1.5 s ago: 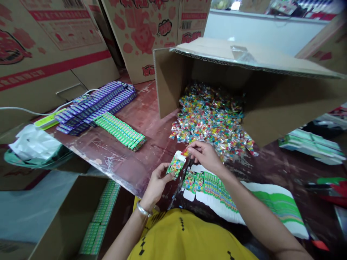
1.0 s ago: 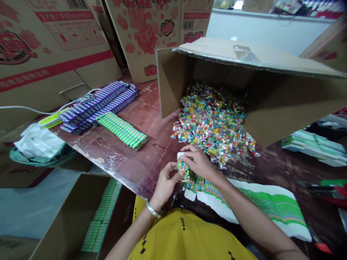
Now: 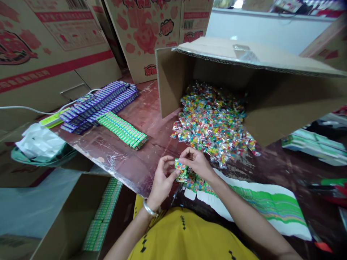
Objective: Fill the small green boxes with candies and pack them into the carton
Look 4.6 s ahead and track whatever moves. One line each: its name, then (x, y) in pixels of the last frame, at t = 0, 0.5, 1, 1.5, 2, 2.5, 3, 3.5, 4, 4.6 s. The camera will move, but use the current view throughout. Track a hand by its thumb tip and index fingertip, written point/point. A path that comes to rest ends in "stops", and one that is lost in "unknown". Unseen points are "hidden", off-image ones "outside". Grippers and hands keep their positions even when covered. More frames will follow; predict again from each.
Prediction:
small green candy box: (181, 170) (177, 168) (170, 163) (141, 146) stops
small green candy box: (191, 186) (191, 186) (191, 186) (191, 186) (191, 186) (190, 180) (187, 178) (182, 169) (186, 177) (183, 178)
left hand: (180, 170)/(173, 160) (178, 168)/(175, 157) (169, 163)/(167, 162) (149, 147)/(143, 140) (191, 183)/(187, 165) (188, 180)/(190, 178) (188, 179)/(192, 168) (181, 167)/(179, 162) (185, 174)/(184, 166) (183, 174)/(176, 166)
right hand: (180, 160)/(183, 159) (178, 171)/(178, 159) (175, 180)/(175, 150) (199, 163)/(196, 154) (196, 166)/(195, 166) (198, 164)/(198, 165) (192, 175)/(188, 169) (186, 168)/(188, 170) (188, 166)/(187, 168) (182, 165)/(185, 163)

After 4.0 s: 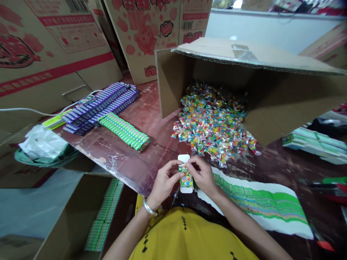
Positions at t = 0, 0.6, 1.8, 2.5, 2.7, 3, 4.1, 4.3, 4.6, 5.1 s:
small green candy box: (185, 176) (183, 176) (177, 170) (174, 170) (179, 169) (179, 167) (179, 172) (180, 171) (176, 169) (166, 159)
wrapped colorful candy: hidden hidden (199, 149) (198, 146) (187, 151) hidden hidden hidden hidden hidden
left hand: (185, 173)/(184, 165) (183, 173)/(176, 166) (171, 169)/(167, 163) (175, 177)/(176, 168) (180, 177)/(181, 171) (181, 175)/(181, 169) (181, 172)/(174, 161) (181, 173)/(176, 161) (177, 170)/(173, 159) (167, 161)/(164, 160)
right hand: (188, 165)/(187, 167) (182, 165)/(185, 163) (195, 156)/(199, 148) (201, 148)/(199, 145) (192, 151)/(191, 148) (185, 157)/(183, 157) (179, 161)/(183, 160) (181, 158)/(183, 159) (177, 170)/(177, 159) (175, 177)/(175, 149)

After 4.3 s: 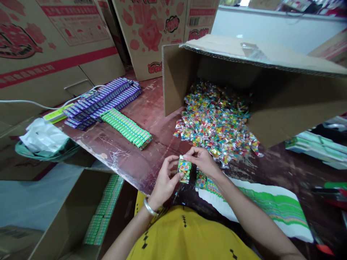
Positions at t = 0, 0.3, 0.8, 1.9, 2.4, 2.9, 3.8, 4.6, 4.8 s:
small green candy box: (184, 170) (180, 168) (169, 157) (150, 145) (150, 145) (150, 145) (150, 145) hidden hidden
small green candy box: (201, 181) (201, 181) hidden (206, 175) (201, 180) (192, 175) (190, 172) stops
left hand: (184, 172)/(179, 159) (180, 169)/(176, 157) (170, 159)/(167, 158) (202, 185)/(195, 169) (197, 187)/(201, 175) (192, 180)/(197, 171) (189, 173)/(188, 163) (189, 172)/(183, 160) (187, 170)/(184, 157)
right hand: (184, 157)/(186, 158) (180, 169)/(180, 158) (177, 176)/(178, 147) (207, 163)/(205, 164) (202, 163)/(201, 164) (194, 176)/(193, 172) (191, 163)/(189, 163) (189, 158)/(192, 161) (189, 159)/(190, 163)

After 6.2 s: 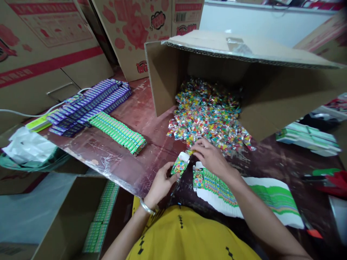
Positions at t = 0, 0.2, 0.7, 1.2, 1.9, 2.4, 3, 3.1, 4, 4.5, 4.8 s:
small green candy box: (180, 165) (180, 165) (182, 167) (180, 167) (178, 167) (180, 170) (179, 171) (181, 171) (174, 167) (142, 148) (143, 151)
left hand: (180, 174)/(181, 166) (180, 175)/(182, 166) (181, 175)/(183, 164) (177, 174)/(182, 166) (178, 172)/(180, 164) (183, 174)/(179, 163) (178, 173)/(172, 159) (179, 175)/(174, 157) (174, 170)/(169, 161) (142, 149)/(139, 147) (172, 165)/(164, 157)
right hand: (196, 153)/(191, 152) (190, 159)/(183, 160) (187, 156)/(183, 156) (188, 160)/(185, 159) (186, 159)/(180, 155) (183, 164)/(183, 164) (179, 160)/(181, 159) (180, 158)/(183, 160) (174, 180)/(172, 156) (188, 170)/(183, 154) (203, 157)/(198, 154)

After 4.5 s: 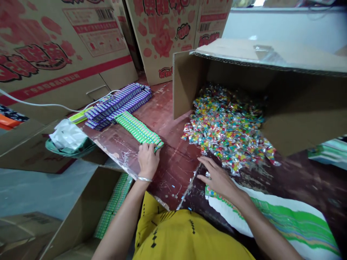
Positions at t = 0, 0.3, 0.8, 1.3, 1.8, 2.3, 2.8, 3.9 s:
small green candy box: (212, 186) (212, 186) (212, 186) (212, 186) (212, 186) (212, 186) (208, 186) (205, 183)
left hand: (158, 149)/(156, 146) (186, 167)/(179, 159) (210, 194)/(203, 172) (209, 194)/(203, 174) (208, 191)/(202, 175) (207, 190)/(201, 176) (208, 185)/(203, 186) (205, 188)/(212, 184)
right hand: (201, 175)/(198, 159) (219, 164)/(213, 161) (213, 173)/(210, 167) (212, 176)/(209, 168) (213, 174)/(210, 168) (213, 176)/(211, 169) (219, 171)/(218, 175) (209, 194)/(205, 190)

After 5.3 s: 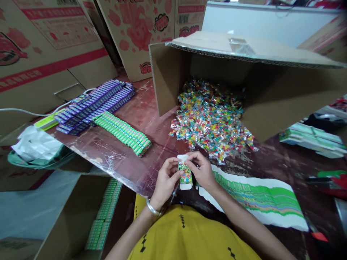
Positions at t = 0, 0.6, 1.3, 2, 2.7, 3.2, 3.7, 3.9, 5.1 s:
small green candy box: (185, 173) (184, 174) (183, 172) (177, 160) (181, 162) (184, 169) (184, 169) (181, 168) (148, 152)
left hand: (185, 172)/(182, 162) (183, 172)/(178, 161) (180, 169)/(175, 164) (176, 167)/(176, 160) (182, 167)/(175, 152) (185, 169)/(176, 158) (183, 170)/(178, 155) (181, 168)/(178, 156) (203, 190)/(197, 166)
right hand: (187, 160)/(188, 160) (183, 161)/(185, 160) (189, 156)/(188, 152) (195, 145)/(197, 148) (185, 158)/(181, 151) (185, 156)/(187, 153) (183, 155)/(186, 158) (182, 163)/(181, 158) (206, 162)/(203, 164)

